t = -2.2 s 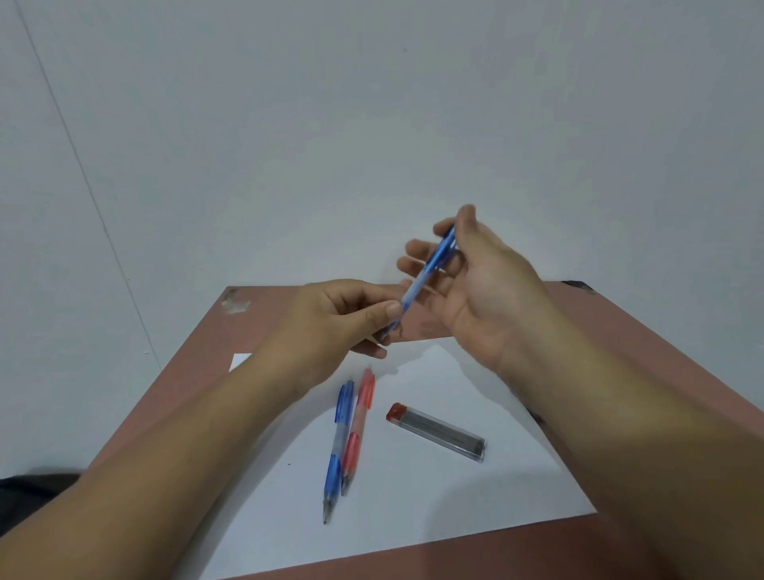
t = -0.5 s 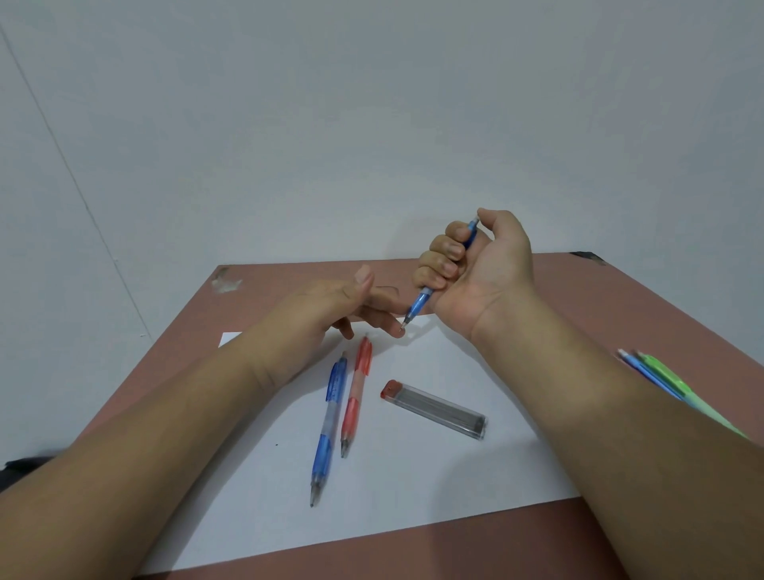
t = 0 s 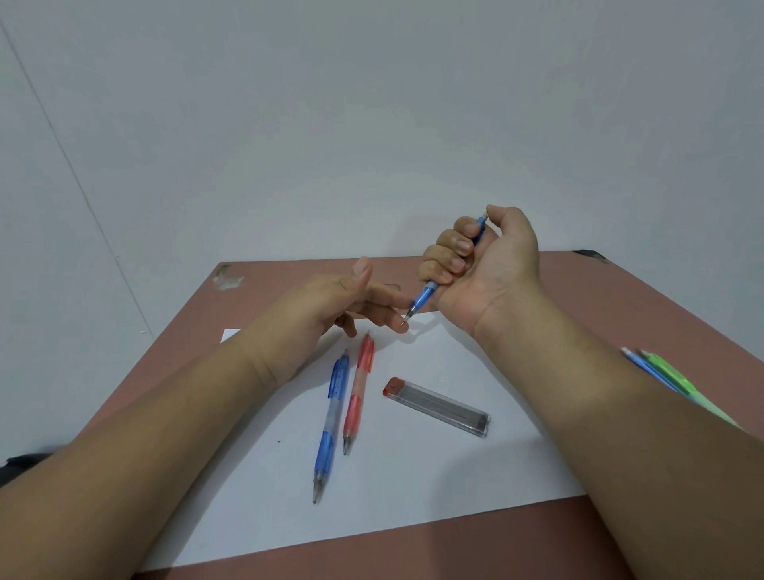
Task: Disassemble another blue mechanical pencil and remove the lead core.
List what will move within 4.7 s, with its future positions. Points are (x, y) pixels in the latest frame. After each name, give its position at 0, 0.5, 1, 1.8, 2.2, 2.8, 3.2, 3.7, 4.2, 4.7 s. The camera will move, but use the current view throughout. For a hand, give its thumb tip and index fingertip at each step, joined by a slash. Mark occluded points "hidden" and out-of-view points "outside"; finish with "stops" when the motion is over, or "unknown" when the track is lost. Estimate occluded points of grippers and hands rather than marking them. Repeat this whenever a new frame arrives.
left hand: (373, 268)/(403, 306) (368, 263)/(406, 302) (365, 260)/(407, 298) (365, 262)/(410, 299) (366, 254)/(404, 293) (385, 296)/(396, 299) (396, 345)/(412, 315) (403, 337)/(417, 311) (400, 329)/(404, 300) (381, 300)/(388, 293)

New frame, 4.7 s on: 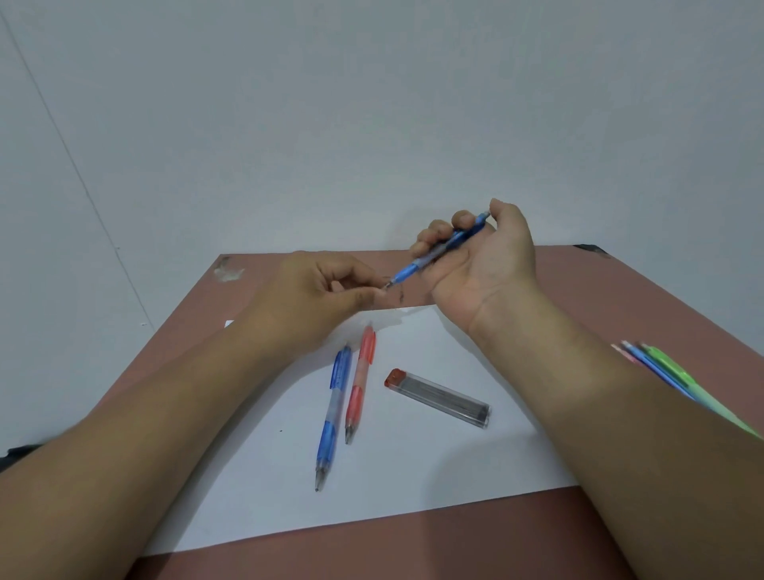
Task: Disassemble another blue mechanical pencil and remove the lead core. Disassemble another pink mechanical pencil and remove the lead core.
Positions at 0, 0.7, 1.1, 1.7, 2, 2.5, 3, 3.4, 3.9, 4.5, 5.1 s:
blue mechanical pencil: (437, 251) (427, 264) (533, 311) (724, 372) (713, 384) (690, 380) stops
pink mechanical pencil: (359, 381) (359, 381) (359, 381) (359, 381) (359, 381) (359, 381) (359, 381) (359, 381) (373, 369) (346, 269) (322, 283)
left hand: (383, 291)/(390, 285) (366, 278)/(359, 302) (452, 315)/(431, 290) (712, 430)/(634, 376) (728, 435)/(638, 382) (705, 428)/(633, 368) (441, 391)/(419, 345) (319, 425)/(311, 367) (313, 349)/(294, 373) (328, 262)/(352, 263) (314, 283)/(334, 284)
right hand: (483, 204)/(467, 227) (458, 266)/(450, 271) (563, 318)/(547, 323) outside/(755, 407) (753, 391)/(762, 447) (720, 387)/(705, 404) (580, 358)/(557, 374) (391, 333)/(360, 330) (394, 331)/(373, 334) (399, 254)/(386, 244) (415, 301)/(399, 305)

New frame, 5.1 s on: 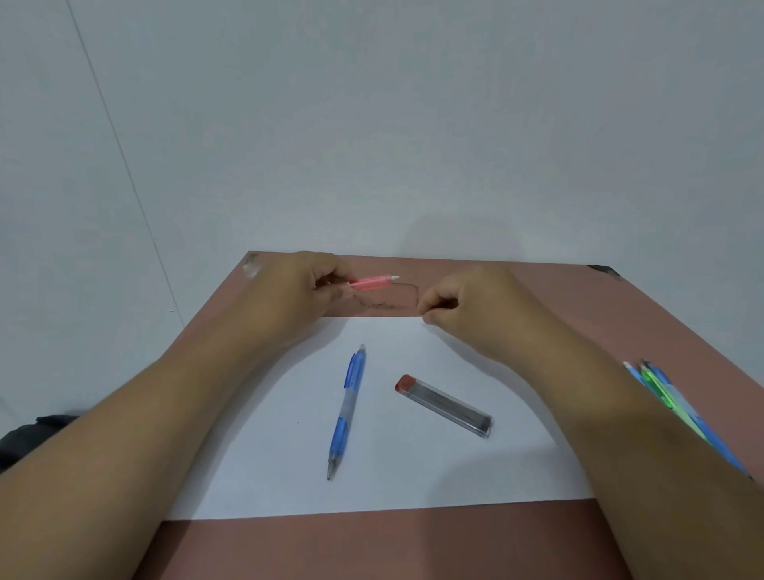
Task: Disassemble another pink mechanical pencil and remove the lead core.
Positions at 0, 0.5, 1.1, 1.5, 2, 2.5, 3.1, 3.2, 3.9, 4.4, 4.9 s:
pink mechanical pencil: (346, 287) (346, 291) (352, 294) (355, 295) (354, 295) (362, 299) (385, 293) (391, 297) (396, 319) stops
lead refill case with red cap: (444, 405) (444, 405) (444, 405) (444, 405) (444, 405) (444, 405) (444, 405) (444, 405) (444, 405) (443, 406) (431, 352)
small clear pencil cap: (421, 316) (414, 337) stops
small pencil eraser: (395, 277) (395, 282) (402, 286) (406, 287) (427, 334) (427, 346) stops
left hand: (338, 286)/(357, 288) (341, 288)/(358, 289) (350, 289)/(363, 291) (354, 291)/(367, 292) (354, 291)/(365, 291) (361, 298)/(373, 290) (368, 297)/(383, 288) (367, 298)/(380, 291) (373, 316)/(382, 307) (372, 297)/(373, 296) (396, 321)/(399, 306)
right hand: (431, 309)/(416, 312) (424, 333)/(397, 304) (413, 289)/(411, 285) (416, 284)/(412, 290) (435, 324)/(433, 329) (434, 308)/(428, 297) (441, 280)/(427, 284) (446, 284)/(434, 288) (440, 307)/(428, 308) (413, 405)/(431, 376) (407, 347)/(422, 341)

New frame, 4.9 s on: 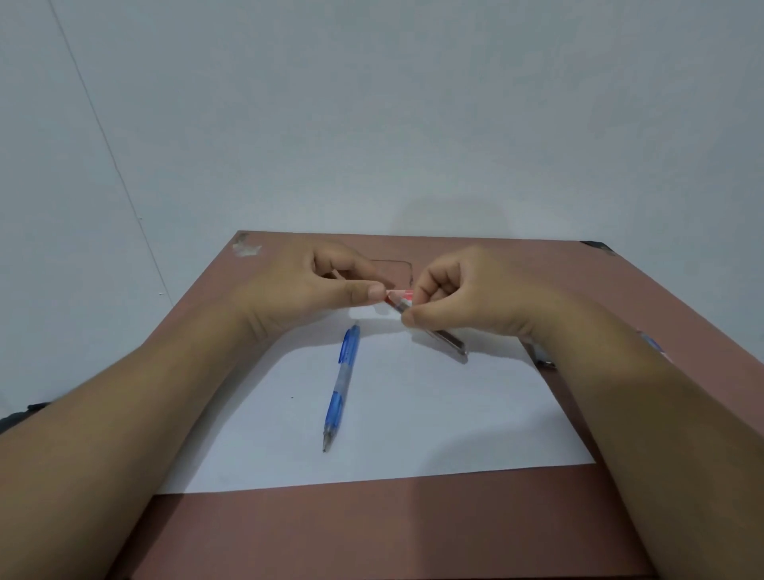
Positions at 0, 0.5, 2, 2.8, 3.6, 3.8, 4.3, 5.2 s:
lead refill case with red cap: (426, 323) (422, 298) (447, 235) (425, 252) stops
left hand: (390, 292)/(393, 278) (382, 265)/(399, 267) (362, 230)/(380, 242) (325, 181)/(411, 260) (334, 189)/(399, 269) (346, 199)/(405, 268) (351, 204)/(397, 273) (349, 209)/(395, 274)
right hand: (402, 319)/(416, 313) (398, 297)/(417, 289) (437, 246)/(427, 220) (427, 258)/(390, 204) (448, 260)/(402, 226) (447, 252)/(411, 188) (442, 259)/(432, 147) (446, 261)/(400, 182)

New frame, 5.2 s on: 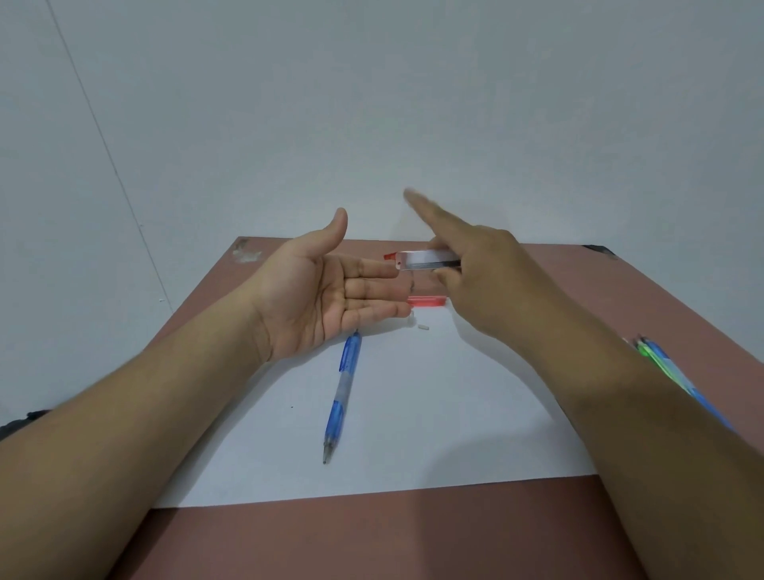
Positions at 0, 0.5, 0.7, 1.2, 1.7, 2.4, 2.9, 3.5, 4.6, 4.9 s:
lead refill case with red cap: (432, 258) (433, 255) (430, 251) (425, 240) (422, 252) (430, 256) (429, 257) (433, 257) (439, 254) (441, 253)
thin pencil lead: hidden hidden hidden hidden hidden (390, 259) (393, 258) (392, 256) (370, 239) (365, 243)
left hand: (349, 215)/(396, 280) (362, 233)/(397, 278) (364, 248)/(389, 271) (378, 257)/(380, 262) (381, 267)/(383, 272) (373, 262)/(376, 272) (375, 260)/(378, 266) (366, 257)/(370, 261) (329, 224)/(334, 232) (328, 222)/(333, 230)
right hand: (447, 267)/(401, 188) (443, 261)/(395, 201) (443, 265)/(425, 148) (441, 250)/(406, 141) (438, 260)/(405, 158) (440, 264)/(423, 174) (437, 268)/(420, 177) (441, 270)/(426, 181) (445, 269)/(436, 182) (444, 268)/(441, 180)

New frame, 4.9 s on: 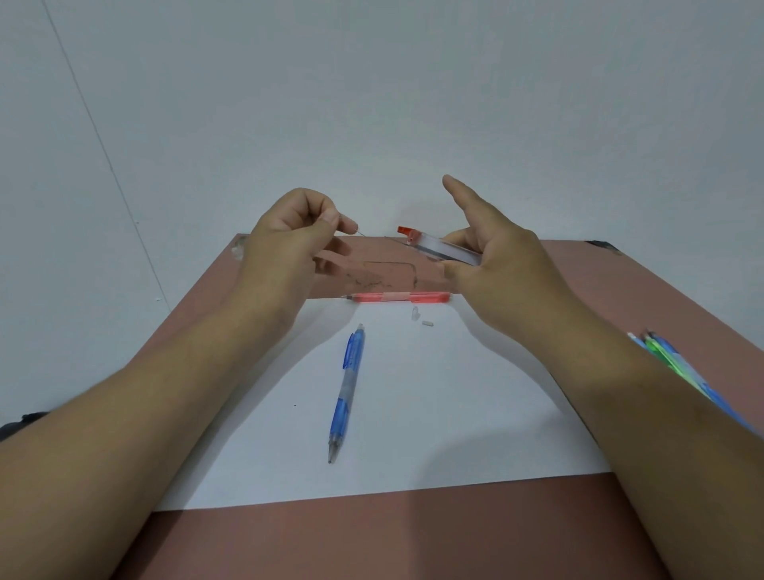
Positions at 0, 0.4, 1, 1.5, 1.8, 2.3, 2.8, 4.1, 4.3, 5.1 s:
pink mechanical pencil: (398, 297) (398, 297) (398, 297) (398, 297) (398, 297) (398, 297) (398, 297) (398, 297) (398, 297) (380, 261)
lead refill case with red cap: (445, 248) (441, 247) (427, 257) (432, 255) (440, 248) (446, 251) (432, 266) (408, 391) stops
thin pencil lead: (368, 238) (391, 257) (399, 259) (389, 243) (383, 238) (383, 238) (370, 226) (403, 250) (406, 248) (447, 224)
left hand: (330, 216)/(335, 224) (364, 233)/(364, 240) (373, 231)/(372, 237) (347, 215)/(353, 228) (340, 213)/(343, 225) (339, 214)/(342, 225) (328, 209)/(333, 219) (386, 231)/(389, 238) (385, 233)/(393, 232) (367, 271)/(369, 273)
right hand: (448, 263)/(446, 173) (442, 261)/(445, 173) (412, 281)/(420, 198) (406, 275)/(425, 202) (411, 270)/(436, 189) (425, 245)/(441, 218) (417, 267)/(417, 206) (408, 270)/(402, 261) (415, 263)/(412, 260) (431, 241)/(426, 238)

